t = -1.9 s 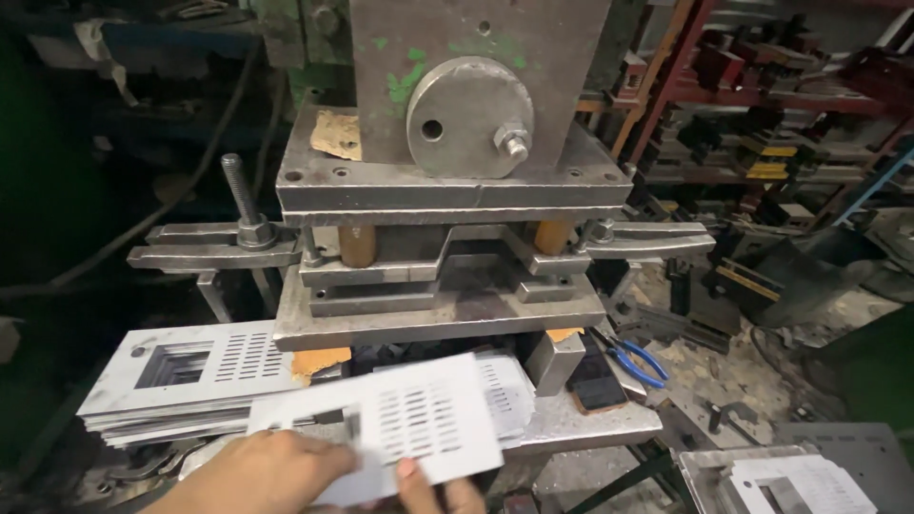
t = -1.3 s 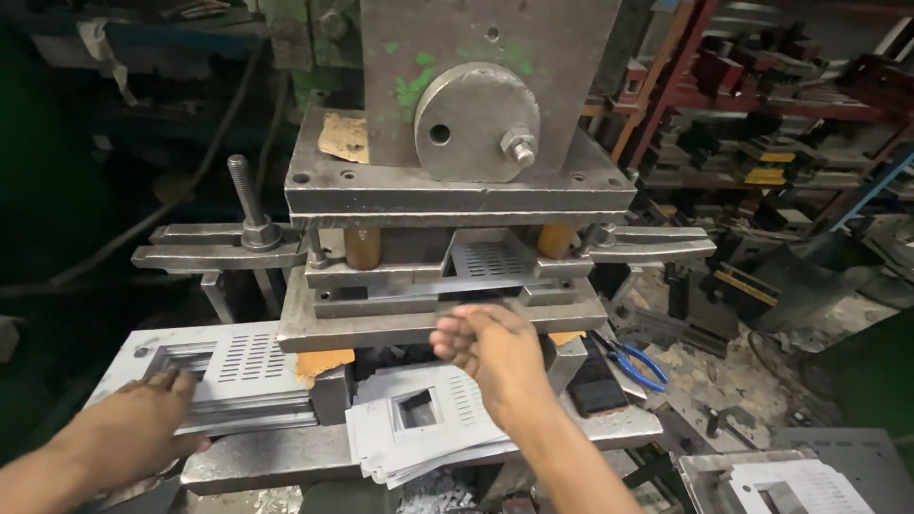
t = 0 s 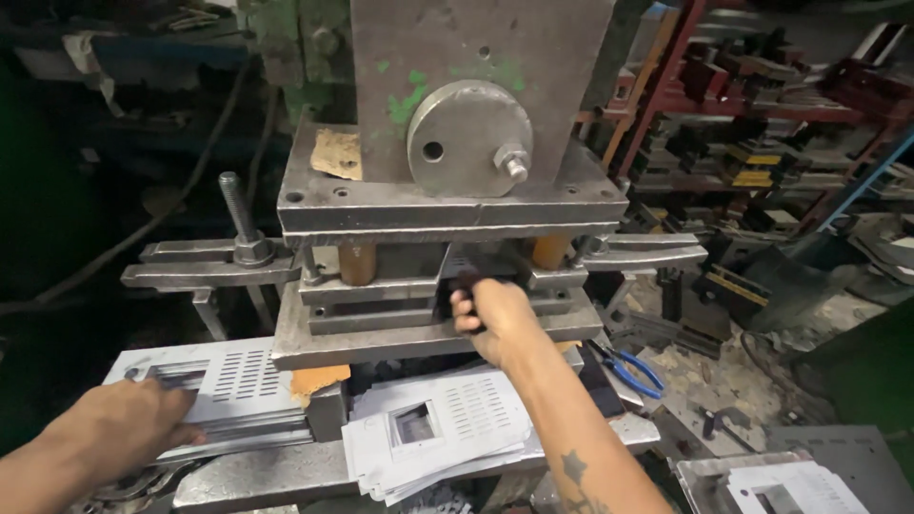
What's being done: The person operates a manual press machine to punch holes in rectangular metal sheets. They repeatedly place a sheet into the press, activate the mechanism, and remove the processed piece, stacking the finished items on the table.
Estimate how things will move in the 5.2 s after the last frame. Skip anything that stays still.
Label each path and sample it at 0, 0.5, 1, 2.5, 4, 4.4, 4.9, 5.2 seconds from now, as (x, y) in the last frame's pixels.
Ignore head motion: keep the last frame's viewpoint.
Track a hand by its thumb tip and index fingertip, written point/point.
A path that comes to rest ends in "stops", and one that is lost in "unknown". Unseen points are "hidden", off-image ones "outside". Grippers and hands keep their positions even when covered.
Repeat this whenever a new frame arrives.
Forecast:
slotted metal sheet: (460, 264) (461, 263) (459, 263) (461, 270) (441, 419) stops
slotted metal sheet: (208, 378) (208, 378) (208, 378) (208, 378) (457, 321) (464, 263) stops
left hand: (204, 432)/(165, 414) (205, 431)/(169, 412) (202, 434)/(165, 415) (203, 433)/(167, 413) (301, 455)/(315, 375) (205, 462)/(192, 397) stops
right hand: (472, 290)/(464, 283) (469, 294)/(458, 287) (466, 295)/(455, 288) (467, 287)/(456, 279) (500, 336)/(487, 338) (469, 296)/(457, 302) (472, 295)/(458, 283) (467, 293)/(455, 285)

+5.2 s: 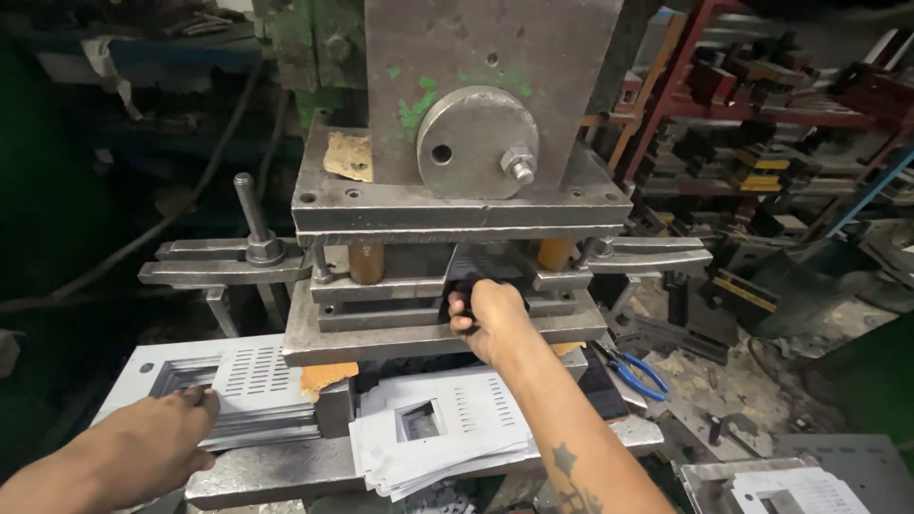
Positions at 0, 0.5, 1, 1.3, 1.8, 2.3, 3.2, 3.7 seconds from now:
slotted metal sheet: (464, 264) (461, 265) (464, 276) (455, 326) (448, 414) stops
slotted metal sheet: (221, 376) (221, 376) (221, 376) (221, 376) (190, 414) (425, 402) (469, 264) (467, 263)
left hand: (207, 458)/(204, 397) (194, 454)/(195, 395) (173, 449)/(198, 400) (187, 426)/(192, 390) (83, 475)/(108, 420) (360, 477)/(356, 438) (212, 420)/(199, 390) (215, 421)/(200, 390)
right hand: (471, 296)/(459, 288) (468, 299)/(455, 290) (471, 290)/(458, 283) (497, 345)/(489, 354) (488, 451)/(482, 462) unknown

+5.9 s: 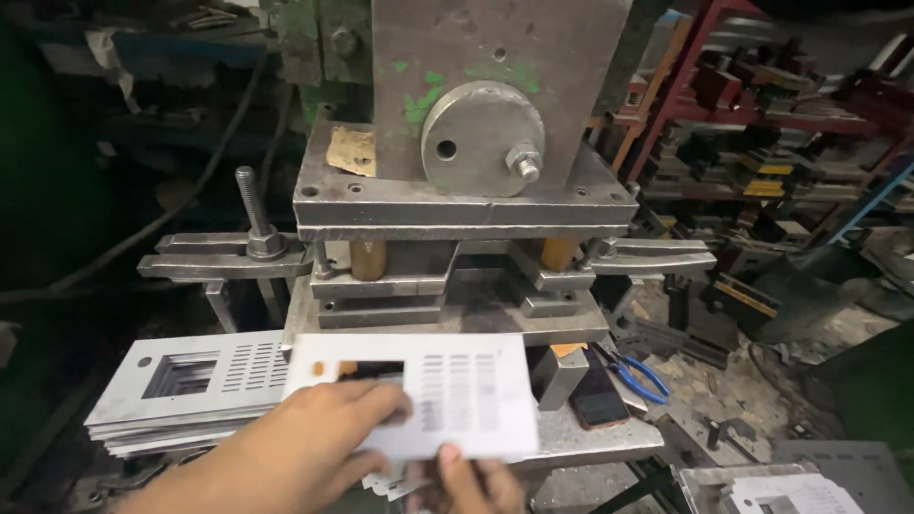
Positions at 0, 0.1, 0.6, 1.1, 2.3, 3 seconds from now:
slotted metal sheet: (411, 395) (444, 367) (476, 270) (469, 270) (468, 271) (462, 349)
left hand: (380, 477)/(397, 426) (384, 457)/(399, 400) (233, 437)/(221, 393) (213, 443)/(198, 411) (193, 424)/(218, 371) (186, 433)/(188, 400)

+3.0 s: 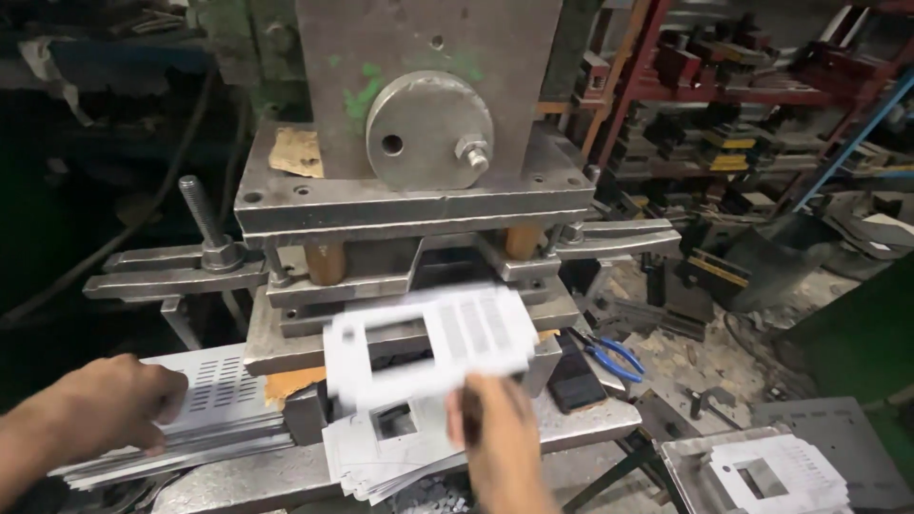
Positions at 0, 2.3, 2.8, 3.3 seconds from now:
slotted metal sheet: (433, 340) (420, 419) stops
slotted metal sheet: (188, 390) hidden (23, 381) (433, 325)

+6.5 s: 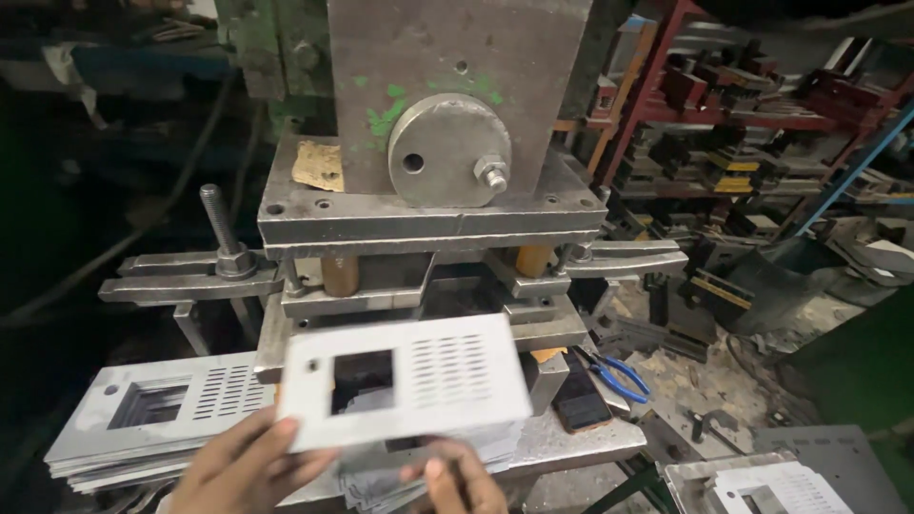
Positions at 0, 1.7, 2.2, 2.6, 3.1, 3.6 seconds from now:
slotted metal sheet: (403, 380) (446, 276) (445, 286) (450, 432) (425, 434) (425, 434)
slotted metal sheet: (191, 397) (191, 397) (286, 373) (354, 356) (429, 337) (430, 291)
right hand: (440, 450)/(434, 429) (451, 307)/(439, 297) (451, 300)/(440, 290) (489, 456)/(478, 457) (455, 407)/(439, 401) (445, 300)/(435, 308)

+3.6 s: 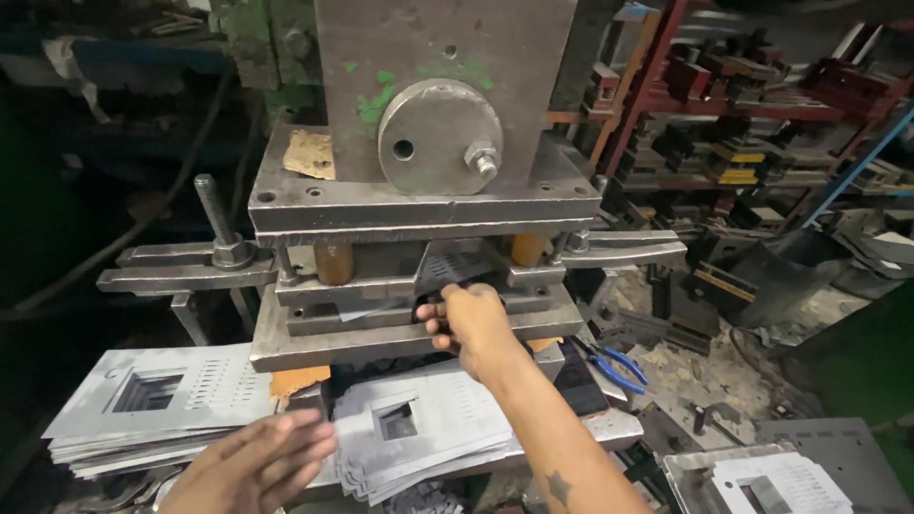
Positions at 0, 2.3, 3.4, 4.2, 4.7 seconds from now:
slotted metal sheet: (431, 281) (441, 289) (433, 297) (417, 433) (456, 428)
slotted metal sheet: (186, 388) (179, 415) (182, 414) (123, 442) hidden
left hand: (281, 411)/(309, 418) (66, 425)/(73, 426) (80, 443)/(67, 453) (107, 510)/(110, 511) unknown
right hand: (446, 290)/(437, 298) (444, 305)/(438, 307) (446, 306)/(437, 308) (454, 475)/(447, 506) (414, 483)/(405, 482)

